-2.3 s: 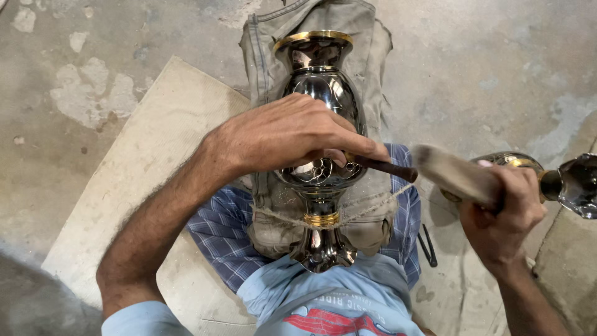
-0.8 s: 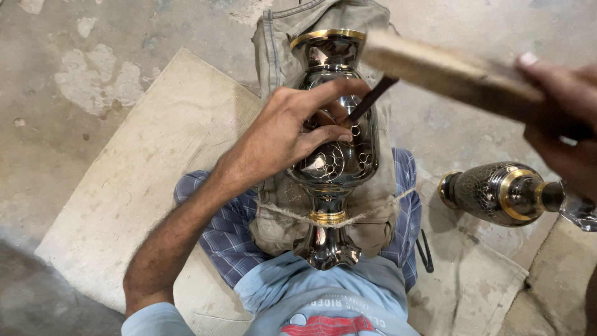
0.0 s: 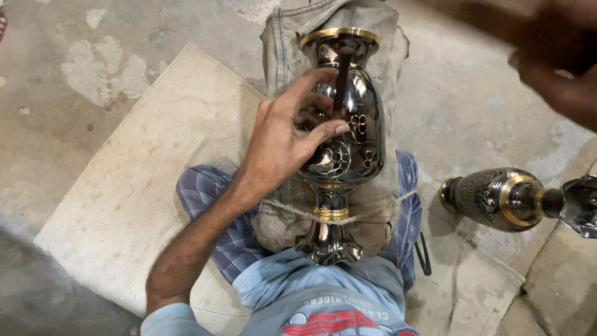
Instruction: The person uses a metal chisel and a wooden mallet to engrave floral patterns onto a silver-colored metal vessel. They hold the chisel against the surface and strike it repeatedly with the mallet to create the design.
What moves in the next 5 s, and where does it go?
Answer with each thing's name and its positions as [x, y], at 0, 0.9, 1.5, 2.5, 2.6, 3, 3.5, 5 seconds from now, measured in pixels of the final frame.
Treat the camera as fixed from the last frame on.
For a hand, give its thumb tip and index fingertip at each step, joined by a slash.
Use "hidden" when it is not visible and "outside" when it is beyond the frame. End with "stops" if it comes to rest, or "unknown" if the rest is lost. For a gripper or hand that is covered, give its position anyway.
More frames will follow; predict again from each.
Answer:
dark metal chisel: [340, 89] [369, 95] [387, 133] [390, 139] [389, 142] [384, 148] [377, 142] [355, 90]
wooden mallet stick: [494, 21] [468, 67] [566, 133] [459, 133] [549, 156] [491, 164] [526, 153] [457, 57]
left hand: [343, 127]/[337, 81] [352, 132]/[364, 88] [354, 150]/[392, 122] [358, 151]/[399, 126] [355, 150]/[396, 128] [349, 149]/[388, 133] [344, 148]/[382, 132] [342, 127]/[351, 83]
right hand: [513, 64]/[518, 42] [513, 103]/[520, 48] [505, 147]/[522, 137] [466, 172]/[483, 148] [477, 172]/[502, 158] [485, 174]/[512, 149] [489, 164]/[500, 145] [529, 95]/[504, 41]

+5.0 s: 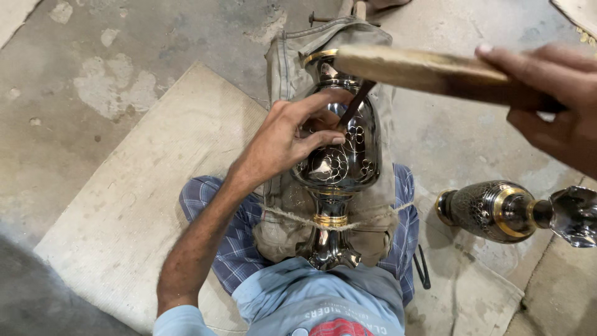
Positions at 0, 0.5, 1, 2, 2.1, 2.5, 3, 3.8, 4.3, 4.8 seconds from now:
dark metal chisel: [354, 105] [328, 99] [322, 101] [369, 126] [372, 131] [367, 164] [372, 117] [375, 135] [371, 132] [364, 120]
wooden mallet stick: [448, 77] [415, 44] [401, 41] [463, 99] [544, 79] [535, 191] [447, 142] [550, 133] [532, 115] [467, 97]
left hand: [341, 140]/[350, 98] [338, 130]/[325, 89] [335, 131]/[319, 95] [345, 150]/[365, 114] [344, 153]/[369, 122] [340, 167]/[369, 158] [350, 142]/[372, 110] [346, 150]/[377, 121] [343, 147]/[373, 121] [340, 143]/[363, 108]
right hand: [515, 111]/[489, 62] [487, 66]/[460, 15] [485, 63]/[432, 17] [506, 139]/[512, 85] [500, 139]/[526, 109] [499, 156]/[518, 137] [483, 175]/[475, 138] [506, 154]/[524, 139] [502, 147]/[524, 107] [502, 129]/[511, 107]

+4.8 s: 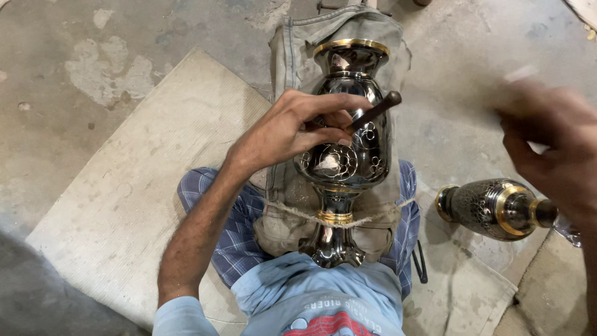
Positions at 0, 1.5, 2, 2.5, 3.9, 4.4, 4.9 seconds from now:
dark metal chisel: [371, 114] [302, 106] [301, 107] [317, 103] [350, 108] [352, 117] [364, 127]
wooden mallet stick: [476, 93] hidden hidden [465, 2] [482, 55] [455, 82] [464, 107]
left hand: [346, 138]/[371, 102] [320, 125]/[300, 98] [318, 126]/[297, 99] [329, 128]/[312, 92] [340, 139]/[346, 99] [343, 141]/[351, 103] [342, 148]/[363, 116]

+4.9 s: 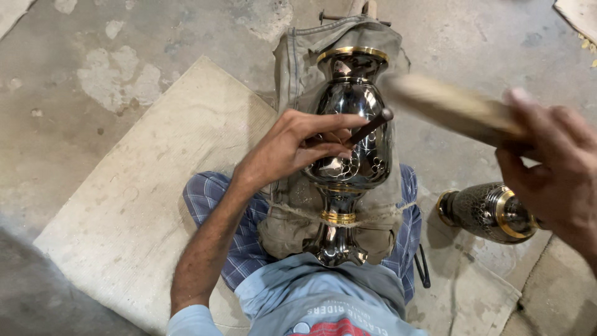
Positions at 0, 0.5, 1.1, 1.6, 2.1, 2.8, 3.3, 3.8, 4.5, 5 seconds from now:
dark metal chisel: [366, 131] [359, 125] [353, 110] [351, 109] [348, 105] [274, 101] [274, 97] [320, 103] [339, 100] [328, 109]
wooden mallet stick: [462, 112] [456, 119] [461, 87] [449, 70] [447, 50] [434, 130] [392, 161] [450, 140] [448, 50] [387, 55]
left hand: [344, 152]/[365, 121] [340, 147]/[357, 123] [339, 141]/[348, 102] [341, 137]/[348, 99] [341, 135]/[342, 95] [297, 95]/[271, 70] [293, 99]/[265, 73] [331, 131]/[319, 93] [345, 132]/[336, 87] [339, 132]/[324, 93]
right hand: [502, 143]/[517, 97] [497, 145]/[501, 110] [498, 123]/[495, 80] [507, 104]/[494, 51] [498, 84]/[483, 32] [433, 179]/[417, 134] [376, 190]/[372, 160] [381, 179]/[388, 163] [495, 77]/[489, 27] [464, 65]/[436, 8]

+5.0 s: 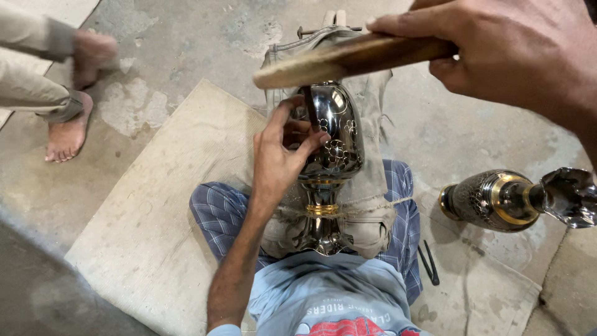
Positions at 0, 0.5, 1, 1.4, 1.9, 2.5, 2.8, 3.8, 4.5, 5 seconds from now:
dark metal chisel: [312, 114] [307, 114] [297, 119] [294, 127] [298, 124] [320, 120] [334, 119] [364, 155] [318, 114] [325, 114]
wooden mallet stick: [356, 59] [330, 18] [302, 47] [276, 50] [297, 49] [361, 74] [383, 78] [445, 162] [436, 131] [465, 49]
left hand: [325, 134]/[308, 100] [321, 133]/[303, 98] [318, 138]/[291, 107] [316, 141]/[288, 118] [320, 143]/[294, 115] [326, 145]/[315, 110] [329, 144]/[330, 109] [332, 168]/[367, 146] [324, 141]/[316, 102] [326, 142]/[324, 101]
right hand: [429, 59]/[393, 12] [425, 57]/[404, 14] [402, 39]/[353, 16] [387, 47]/[343, 24] [406, 62]/[365, 31] [443, 85]/[406, 39] [447, 103]/[428, 52] [450, 178]/[468, 153] [443, 176]/[451, 132] [468, 104]/[461, 61]

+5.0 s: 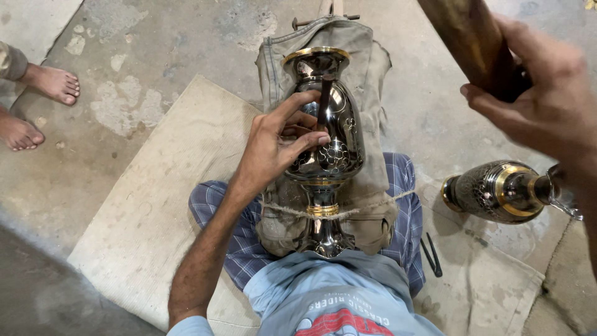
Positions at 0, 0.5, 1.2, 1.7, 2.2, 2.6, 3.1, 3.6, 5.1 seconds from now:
dark metal chisel: [323, 109] [323, 110] [319, 110] [333, 112] [370, 156] [367, 166] [321, 120] [304, 128] [347, 132]
wooden mallet stick: [468, 37] [468, 32] [459, 37] [439, 81] [448, 152] [425, 181] [415, 140] [382, 74] [478, 82]
left hand: [325, 138]/[321, 96] [325, 140]/[319, 100] [324, 139]/[315, 100] [333, 142]/[336, 104] [339, 163]/[374, 152] [333, 163]/[369, 157] [325, 143]/[321, 110] [320, 147]/[300, 115] [330, 155]/[344, 123]
right hand: [471, 95]/[464, 50] [467, 78]/[463, 38] [476, 81]/[451, 30] [479, 129]/[475, 72] [439, 184]/[462, 158] [436, 187]/[451, 174] [436, 178]/[440, 141] [453, 67]/[426, 29] [460, 146]/[465, 121]

